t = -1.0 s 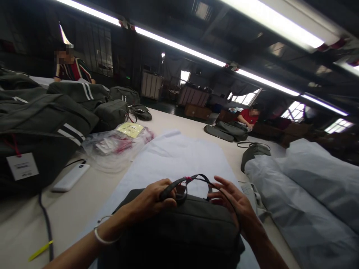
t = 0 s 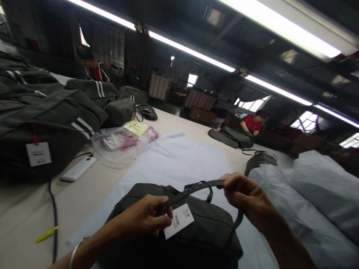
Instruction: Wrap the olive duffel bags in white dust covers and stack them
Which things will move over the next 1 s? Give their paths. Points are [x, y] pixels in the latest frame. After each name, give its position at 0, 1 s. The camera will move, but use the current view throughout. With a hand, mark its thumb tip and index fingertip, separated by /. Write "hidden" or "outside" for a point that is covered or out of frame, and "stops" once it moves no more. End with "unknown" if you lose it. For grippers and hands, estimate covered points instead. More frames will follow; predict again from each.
olive duffel bag with white stripes: [177, 228] [164, 220]
left hand: [169, 224]/[171, 221] [163, 231]/[166, 225]
right hand: [225, 189]/[224, 184] [185, 207]/[184, 210]

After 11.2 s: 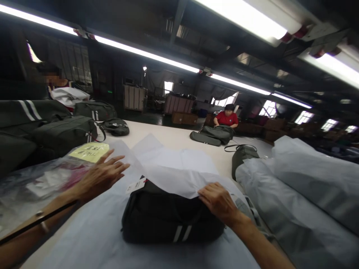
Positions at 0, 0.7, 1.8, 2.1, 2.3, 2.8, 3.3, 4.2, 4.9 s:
olive duffel bag with white stripes: [171, 214] [176, 210] [174, 237] stops
white dust cover sheet: [171, 176] [171, 263] [181, 164] [182, 183] [179, 205] [172, 208] [166, 211] [180, 214] [180, 211]
left hand: [124, 173]/[131, 168] [133, 192]/[138, 194] [161, 148]/[159, 150] [152, 180]/[150, 189] [142, 225]/[148, 231] [104, 227]/[125, 215] [87, 255]/[91, 254] [186, 220]/[191, 195] [185, 220]/[191, 197]
right hand: [201, 193]/[202, 198] [229, 206]/[226, 203] [205, 156]/[205, 156] [223, 184]/[219, 185] [231, 218]/[220, 219] [221, 224]/[214, 224] [218, 227]/[210, 229] [203, 182]/[201, 172] [216, 193]/[220, 186]

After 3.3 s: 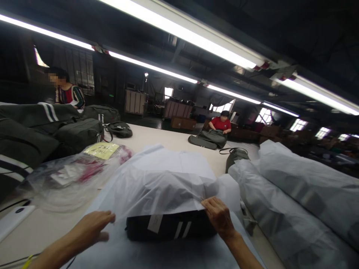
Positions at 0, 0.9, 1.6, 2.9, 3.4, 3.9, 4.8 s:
white dust cover sheet: [168, 194] [179, 195] [178, 196] outside [176, 259] [176, 255] [161, 240]
left hand: [111, 220]/[113, 221] [184, 199]/[188, 183] [183, 200]/[188, 185] [186, 197]/[189, 182] [184, 199]/[190, 190] [183, 208]/[190, 197] [88, 254]/[84, 245]
right hand: [207, 204]/[202, 206] [197, 171]/[196, 164] [208, 183]/[212, 179] outside unknown

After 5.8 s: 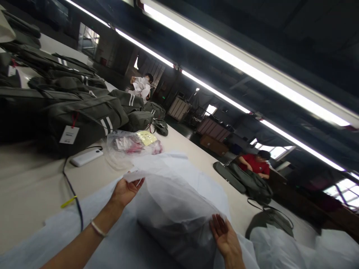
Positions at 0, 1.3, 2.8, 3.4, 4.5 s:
white dust cover sheet: [177, 205] [189, 216] [198, 216] [198, 219] [195, 210]
left hand: [133, 170]/[137, 172] [210, 205]/[208, 205] [212, 202]/[207, 200] [215, 203]/[208, 201] [214, 213]/[214, 213]
right hand: [223, 215]/[223, 218] [232, 225]/[225, 224] [263, 249]/[254, 245] outside [211, 210]/[210, 201]

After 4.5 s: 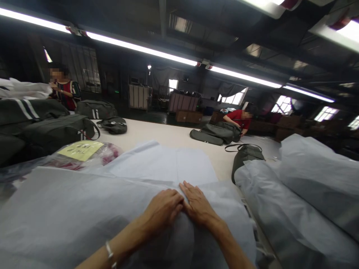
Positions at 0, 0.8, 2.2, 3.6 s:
white dust cover sheet: [157, 217] [160, 219] [168, 220] [142, 212]
left hand: [180, 205]/[183, 203] [180, 212]/[184, 196] [177, 210]/[181, 193] [190, 217]/[187, 197]
right hand: [179, 200]/[180, 186] [188, 189]/[186, 183] [267, 238]/[266, 243] [184, 194]/[182, 193]

